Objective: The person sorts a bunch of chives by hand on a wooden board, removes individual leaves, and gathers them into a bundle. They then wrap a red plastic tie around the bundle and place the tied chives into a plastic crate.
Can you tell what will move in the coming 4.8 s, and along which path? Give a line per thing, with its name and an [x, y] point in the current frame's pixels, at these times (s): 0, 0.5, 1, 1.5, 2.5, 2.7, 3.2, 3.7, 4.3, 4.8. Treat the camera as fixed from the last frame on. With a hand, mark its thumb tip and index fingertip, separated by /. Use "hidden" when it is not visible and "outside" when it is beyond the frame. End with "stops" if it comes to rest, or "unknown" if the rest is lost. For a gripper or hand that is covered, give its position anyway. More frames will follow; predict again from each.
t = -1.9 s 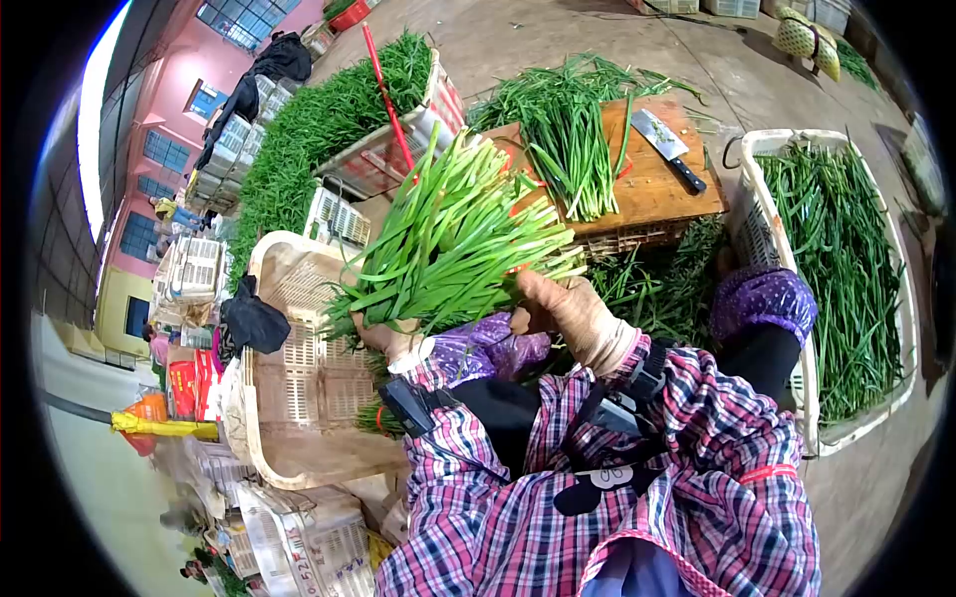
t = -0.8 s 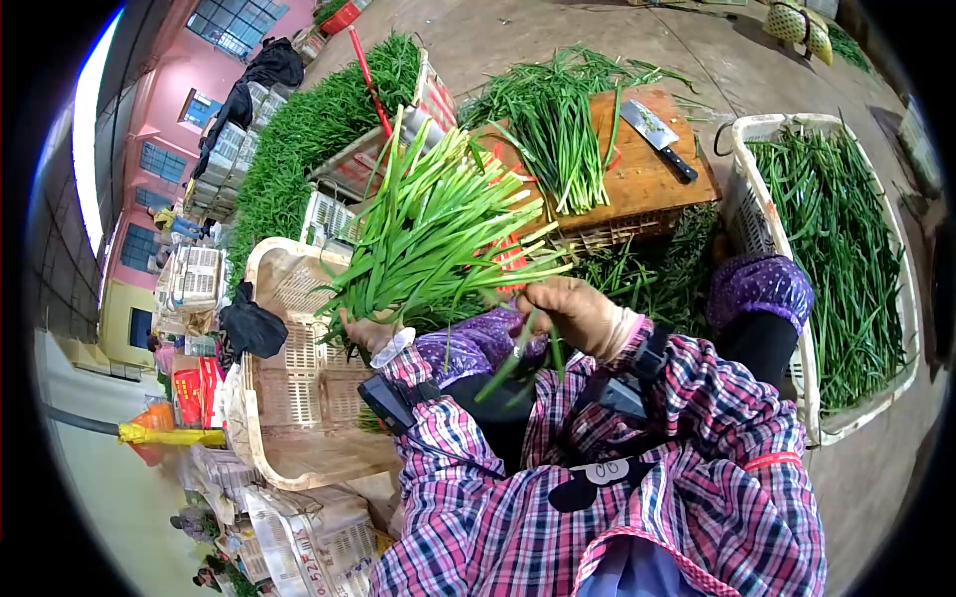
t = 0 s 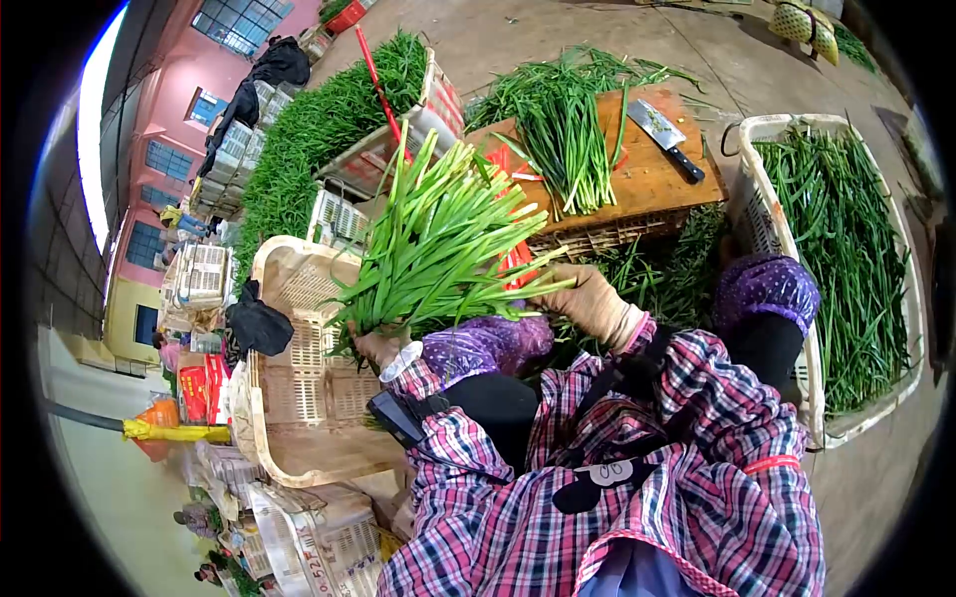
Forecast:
bunch of green chives: [433, 251] [446, 256] [453, 263] [447, 260] [450, 264] [457, 263] [442, 278] [459, 278] stops
left hand: [346, 308]/[361, 289] [341, 309]/[362, 289] [348, 309]/[363, 281] [335, 313]/[350, 279] [337, 305]/[353, 276] [341, 305]/[357, 270] [331, 304]/[349, 271] [341, 301]/[359, 267] [346, 313]/[359, 290] [344, 315]/[357, 289]
right hand: [534, 295]/[526, 280] [593, 282]/[584, 240] [578, 317]/[571, 308] [602, 303]/[587, 289] [598, 283]/[591, 238] [557, 273]/[551, 260] [664, 318]/[660, 311] [573, 256]/[581, 188] [677, 192]/[674, 195] [613, 262]/[597, 231]

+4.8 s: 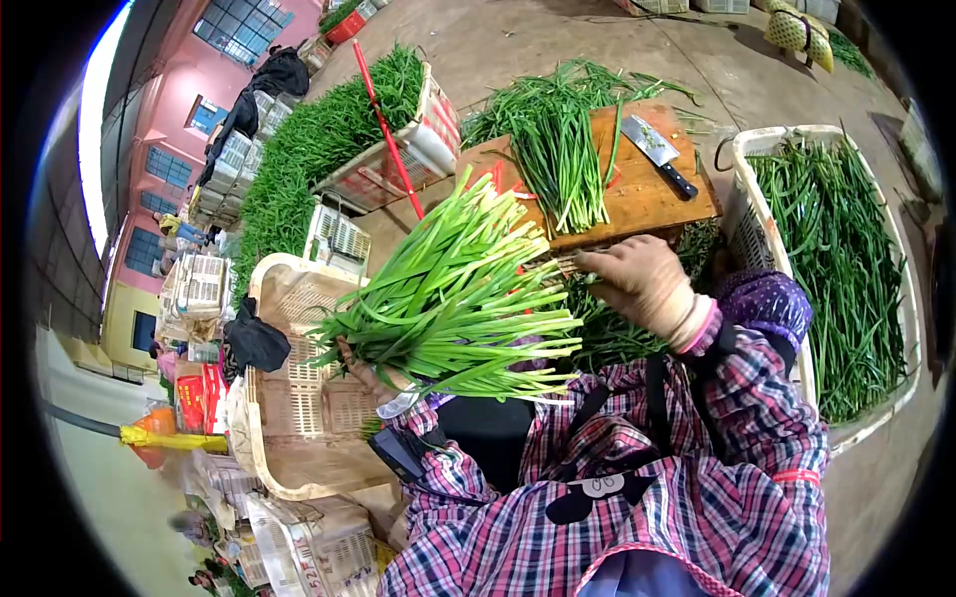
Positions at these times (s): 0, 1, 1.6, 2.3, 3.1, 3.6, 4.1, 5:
bunch of green chives: [448, 301] [469, 302] [474, 302] [470, 304] [462, 310] [458, 301] [415, 299] [434, 308]
left hand: [339, 333]/[352, 307] [353, 337]/[360, 310] [369, 344]/[374, 316] [349, 319]/[374, 284] [345, 294]/[373, 266] [339, 307]/[358, 280] [307, 336]/[327, 301] [307, 326]/[325, 301]
right hand: [602, 285]/[586, 254] [581, 287]/[572, 287] [578, 303]/[560, 303] [600, 279]/[600, 254] [570, 317]/[572, 321] [593, 307]/[593, 311] [651, 277]/[652, 283] [540, 272]/[529, 281]

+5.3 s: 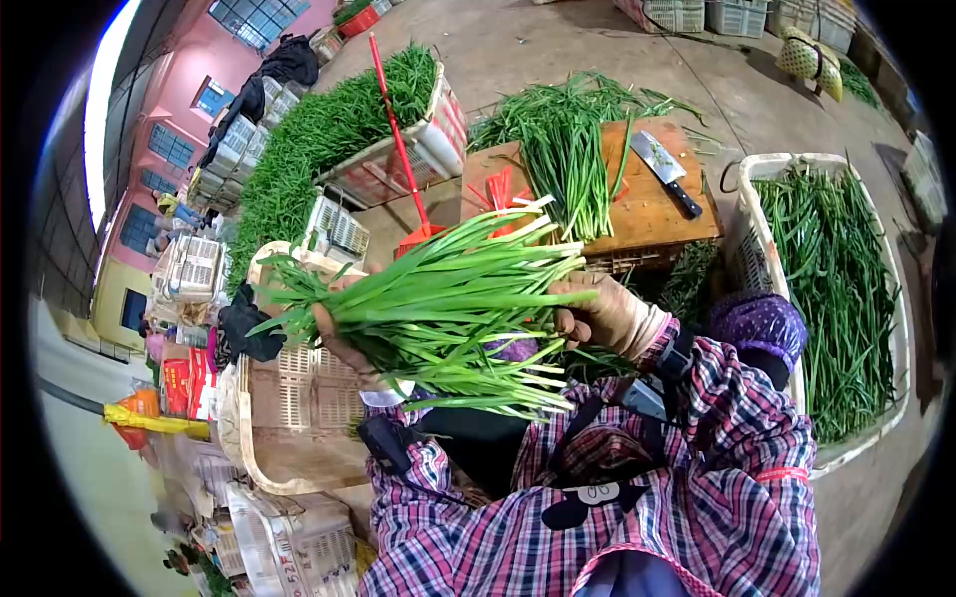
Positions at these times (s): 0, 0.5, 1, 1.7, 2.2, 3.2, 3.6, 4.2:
left hand: [315, 305]/[338, 284] [315, 295]/[343, 275] [323, 296]/[355, 273] [324, 305]/[351, 279] [335, 294]/[366, 274] [350, 295]/[374, 274] [339, 297]/[365, 274] [328, 307]/[353, 280]
right hand: [552, 285]/[545, 301] [621, 352]/[620, 352] [553, 315]/[551, 293] [615, 355]/[607, 334] [552, 352]/[544, 328] [539, 368]/[541, 354] [572, 409]/[574, 397] [579, 319]/[572, 307]

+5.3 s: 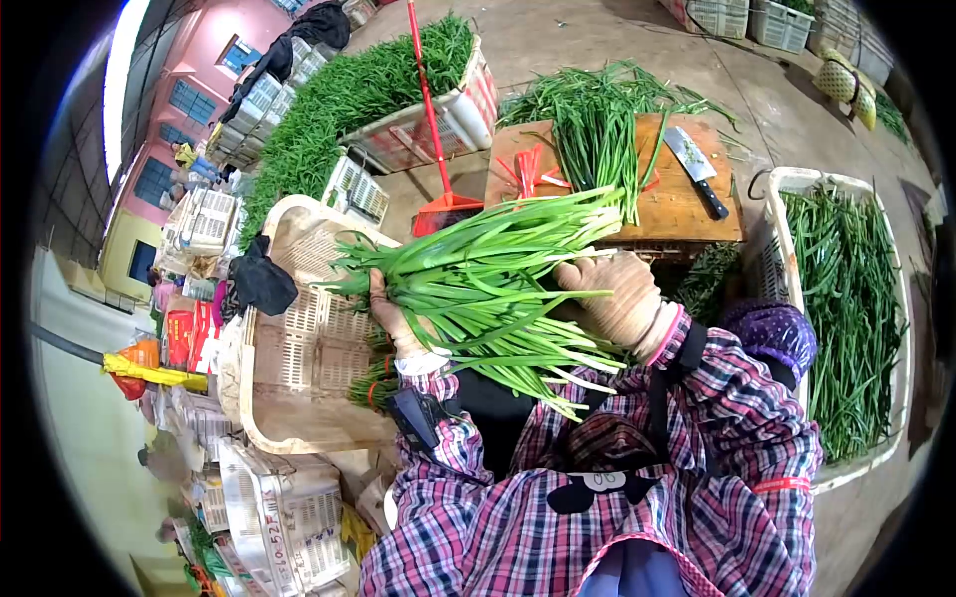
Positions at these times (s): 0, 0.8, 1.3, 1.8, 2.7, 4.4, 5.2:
bunch of green chives: [485, 284] [479, 287] [475, 287] [473, 285] [467, 284] [453, 296] [441, 296]
left hand: [370, 266]/[403, 244] [352, 263]/[385, 241] [344, 272]/[373, 245] [344, 280]/[372, 256] [344, 265]/[376, 238] [352, 273]/[369, 264] [343, 254]/[345, 257]
right hand: [565, 302]/[568, 270] [630, 351]/[632, 336] [586, 329]/[577, 309] [577, 331]/[575, 313] [625, 286]/[622, 281] [565, 358]/[562, 327] [632, 354]/[637, 342]

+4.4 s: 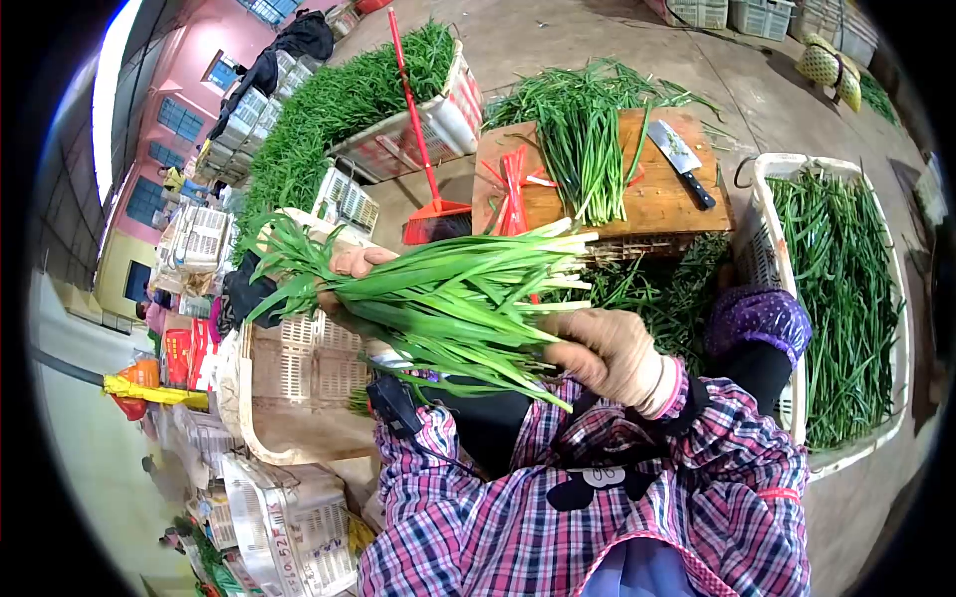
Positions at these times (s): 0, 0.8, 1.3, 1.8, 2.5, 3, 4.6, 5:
bunch of green chives: [441, 298] [427, 299] [438, 313] [424, 299] [502, 175] [625, 164] [578, 219] [500, 247]
left hand: [341, 281]/[357, 271] [330, 262]/[332, 265] [352, 278]/[355, 277] [326, 266]/[348, 270] [520, 181]/[521, 166] [619, 237]/[618, 225] [572, 204]/[592, 183] [414, 155]/[431, 157]
right hand: [551, 354]/[548, 323] [623, 348]/[627, 335] [615, 299]/[601, 262] [657, 323]/[652, 278] [556, 315]/[582, 196] [588, 232]/[601, 207] [582, 221]/[561, 189] [708, 230]/[692, 221]

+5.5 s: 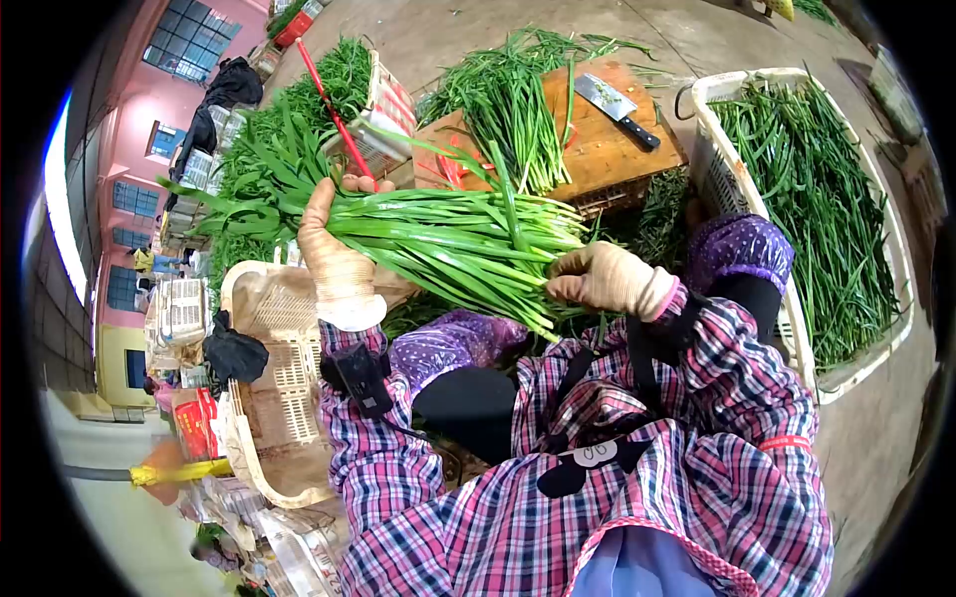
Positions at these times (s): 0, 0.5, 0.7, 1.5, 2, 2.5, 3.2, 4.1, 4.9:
bunch of green chives: [426, 239] [404, 241] [399, 241] [395, 246] [388, 249] [378, 247] [400, 236] [404, 256] [390, 262]
left hand: [323, 178]/[344, 179] [302, 201]/[317, 194] [291, 222]/[306, 209] [278, 230]/[292, 210] [282, 246]/[299, 234] [273, 267]/[287, 252] [284, 268]/[295, 247] [286, 249]/[303, 225] [280, 259]/[288, 235]
right hand: [551, 283]/[556, 281] [530, 263]/[531, 269] [564, 290]/[568, 293] [519, 272]/[528, 277] [598, 300]/[597, 287] [547, 255]/[533, 253] [501, 255]/[491, 260] [520, 325]/[507, 314] [620, 354]/[604, 342]

